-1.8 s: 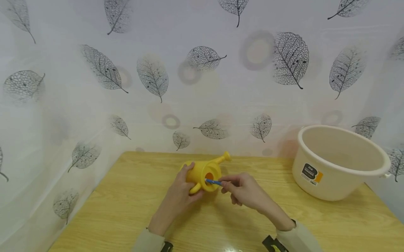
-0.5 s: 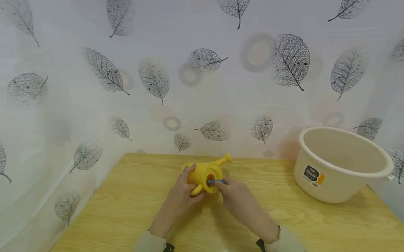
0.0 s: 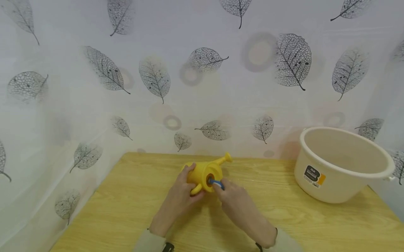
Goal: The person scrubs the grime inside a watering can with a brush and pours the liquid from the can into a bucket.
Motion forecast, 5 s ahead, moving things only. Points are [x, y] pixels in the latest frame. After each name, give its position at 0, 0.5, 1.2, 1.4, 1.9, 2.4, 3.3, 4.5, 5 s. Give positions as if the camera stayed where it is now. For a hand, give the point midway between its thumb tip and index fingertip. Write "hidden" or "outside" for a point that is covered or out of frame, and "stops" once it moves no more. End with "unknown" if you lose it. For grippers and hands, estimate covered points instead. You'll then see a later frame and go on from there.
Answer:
right hand: [220, 191] [216, 186] [215, 188] [214, 189] [214, 189] [217, 189] [213, 190] [219, 191] [211, 190]

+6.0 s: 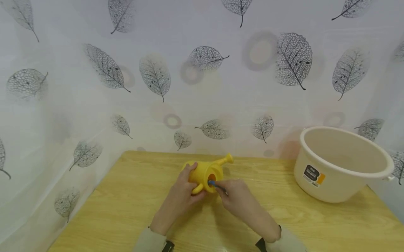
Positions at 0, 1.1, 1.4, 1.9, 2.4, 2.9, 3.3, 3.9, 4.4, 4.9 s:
right hand: [213, 189] [216, 186] [219, 186] [216, 185] [217, 184] [222, 183] [223, 183] [218, 185] [215, 186] [215, 186]

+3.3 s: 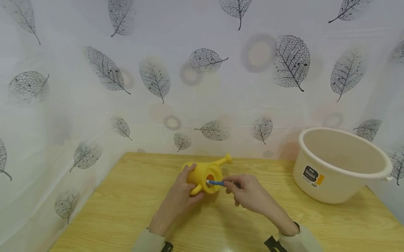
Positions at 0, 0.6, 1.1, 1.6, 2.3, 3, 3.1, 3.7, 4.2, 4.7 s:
right hand: [222, 184] [217, 186] [214, 187] [214, 187] [216, 185] [220, 184] [220, 185] [215, 188] [221, 188] [222, 192]

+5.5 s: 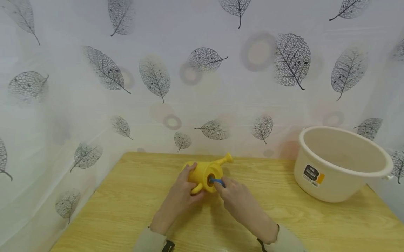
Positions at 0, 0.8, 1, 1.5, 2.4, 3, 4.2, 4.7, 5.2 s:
right hand: [222, 190] [222, 193] [222, 192] [221, 190] [222, 193] [221, 190] [222, 191] [214, 188] [218, 187]

